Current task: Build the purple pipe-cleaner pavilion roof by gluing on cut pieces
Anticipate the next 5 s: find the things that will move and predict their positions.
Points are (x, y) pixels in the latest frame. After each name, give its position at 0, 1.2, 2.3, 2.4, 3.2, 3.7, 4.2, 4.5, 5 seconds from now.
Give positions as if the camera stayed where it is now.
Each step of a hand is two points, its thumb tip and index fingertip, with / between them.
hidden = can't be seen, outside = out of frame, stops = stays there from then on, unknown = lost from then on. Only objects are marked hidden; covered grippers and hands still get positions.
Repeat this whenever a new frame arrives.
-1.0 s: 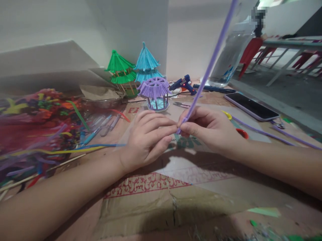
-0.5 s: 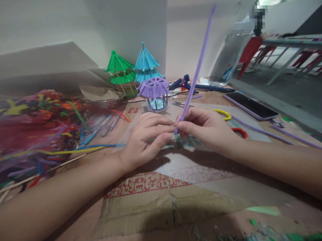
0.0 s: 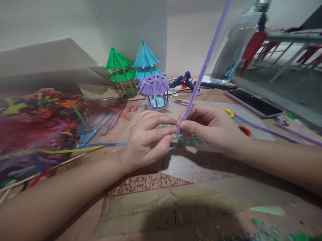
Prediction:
long purple pipe cleaner: (205, 68) (197, 70) (212, 56) (221, 57) (191, 78) (190, 88) (192, 83) (194, 79) (192, 73)
short purple pipe cleaner piece: (178, 130) (174, 127) (174, 122) (174, 123) (175, 126) stops
left hand: (169, 136)/(184, 134) (178, 134)/(175, 128) (175, 130)/(173, 126) (174, 130)/(173, 126) (176, 132)/(175, 132) (179, 136)/(173, 131) (177, 134)/(173, 132) (171, 122)/(175, 126) (172, 127)/(175, 132)
right hand: (173, 125)/(182, 127) (172, 122)/(178, 125) (171, 126)/(174, 128) (171, 127)/(174, 129) (172, 120)/(176, 125) (170, 121)/(176, 125) (169, 122)/(175, 126) (170, 118)/(177, 122) (169, 121)/(174, 126)

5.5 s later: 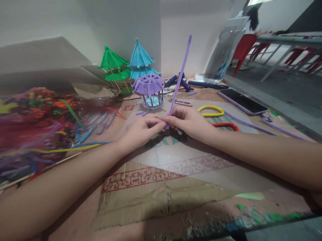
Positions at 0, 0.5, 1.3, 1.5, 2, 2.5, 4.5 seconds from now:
long purple pipe cleaner: (180, 80) (182, 74) (206, 65) (208, 68) (184, 73) (180, 76) (156, 47)
short purple pipe cleaner piece: (168, 126) hidden hidden hidden (168, 128) hidden (160, 114)
left hand: (166, 123)/(170, 129) (169, 127)/(169, 129) (169, 129)/(170, 128) (169, 129)/(170, 129) (166, 125)/(168, 135) (169, 129)/(171, 133) (162, 118)/(166, 122)
right hand: (161, 118)/(169, 123) (163, 118)/(170, 123) (164, 122)/(170, 127) (164, 125)/(169, 129) (164, 119)/(172, 125) (163, 121)/(169, 125) unknown

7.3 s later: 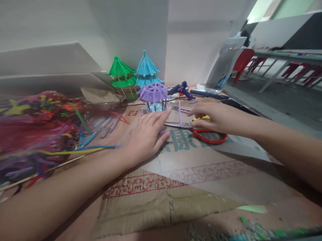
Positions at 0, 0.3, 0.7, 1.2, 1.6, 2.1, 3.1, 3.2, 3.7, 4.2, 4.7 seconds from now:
red and yellow scissors: (195, 129) (202, 127) stops
left hand: (169, 133)/(172, 108) (175, 144)/(183, 113) (176, 152)/(191, 123) (176, 153)/(191, 124) (176, 150)/(190, 125) (176, 153)/(193, 126) (175, 155)/(192, 125) (175, 155)/(193, 125) (179, 157)/(191, 129) (156, 120)/(160, 116) (165, 133)/(165, 130)
right hand: (191, 126)/(188, 122) (170, 135)/(167, 131) (170, 142)/(173, 135) (169, 142)/(171, 134) (171, 135)/(171, 133) (173, 135)/(172, 135) (169, 142)/(169, 134) (168, 141)/(169, 134) (167, 138)/(169, 132) (186, 108)/(183, 109) (182, 119)/(178, 123)

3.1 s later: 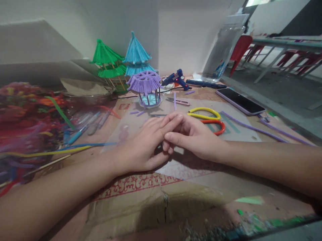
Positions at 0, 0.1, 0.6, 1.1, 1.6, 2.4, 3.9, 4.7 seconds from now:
long purple pipe cleaner: (175, 102) (175, 102) (175, 102) (175, 102) (177, 103) (199, 80) (172, 91) (172, 82)
short purple pipe cleaner piece: hidden hidden hidden (155, 126) (158, 126) hidden (163, 123) (164, 123)
left hand: (170, 150)/(188, 117) (170, 150)/(188, 117) (174, 152)/(186, 122) (149, 113)/(153, 109) (159, 127)/(160, 124) (154, 125)/(156, 123) (162, 124)/(163, 125) (163, 124)/(162, 126)
right hand: (161, 137)/(162, 128) (161, 136)/(162, 128) (160, 132)/(162, 125) (181, 99)/(178, 100) (178, 111)/(173, 116) (172, 111)/(173, 110) (165, 127)/(164, 129) (164, 126)/(166, 127)

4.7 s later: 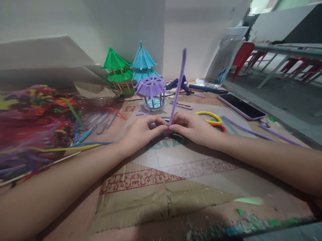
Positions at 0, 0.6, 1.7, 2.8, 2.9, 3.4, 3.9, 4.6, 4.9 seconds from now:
long purple pipe cleaner: (178, 89) (169, 90) (189, 87) (179, 89) (180, 83) (229, 100) (235, 135) (177, 80) (170, 80)
short purple pipe cleaner piece: (168, 125) (168, 125) (168, 129) (168, 126) (168, 126) (171, 128) (171, 132) (168, 123) (167, 123)
left hand: (167, 126)/(166, 128) (167, 128)/(167, 128) (172, 137)/(179, 111) (168, 129)/(169, 126) (169, 129)/(172, 123) (169, 132)/(178, 127) (171, 134)/(176, 132) (169, 126)/(169, 130) (169, 125)/(169, 130)
right hand: (168, 127)/(170, 129) (168, 132)/(168, 132) (169, 133)/(167, 135) (167, 132)/(166, 135) (168, 131)/(165, 132) (168, 132)/(166, 134) (168, 132)/(168, 136) (167, 134)/(168, 137) (168, 130)/(168, 137)

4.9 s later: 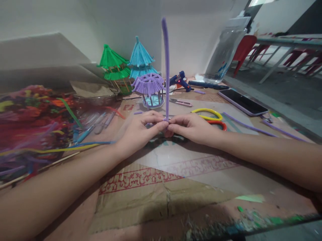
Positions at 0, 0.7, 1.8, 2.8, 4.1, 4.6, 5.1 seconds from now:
long purple pipe cleaner: (168, 76) (161, 85) (164, 80) (180, 74) (156, 90) (157, 89) (161, 87)
short purple pipe cleaner piece: (166, 120) (165, 124) (165, 120) (166, 121) (165, 128) stops

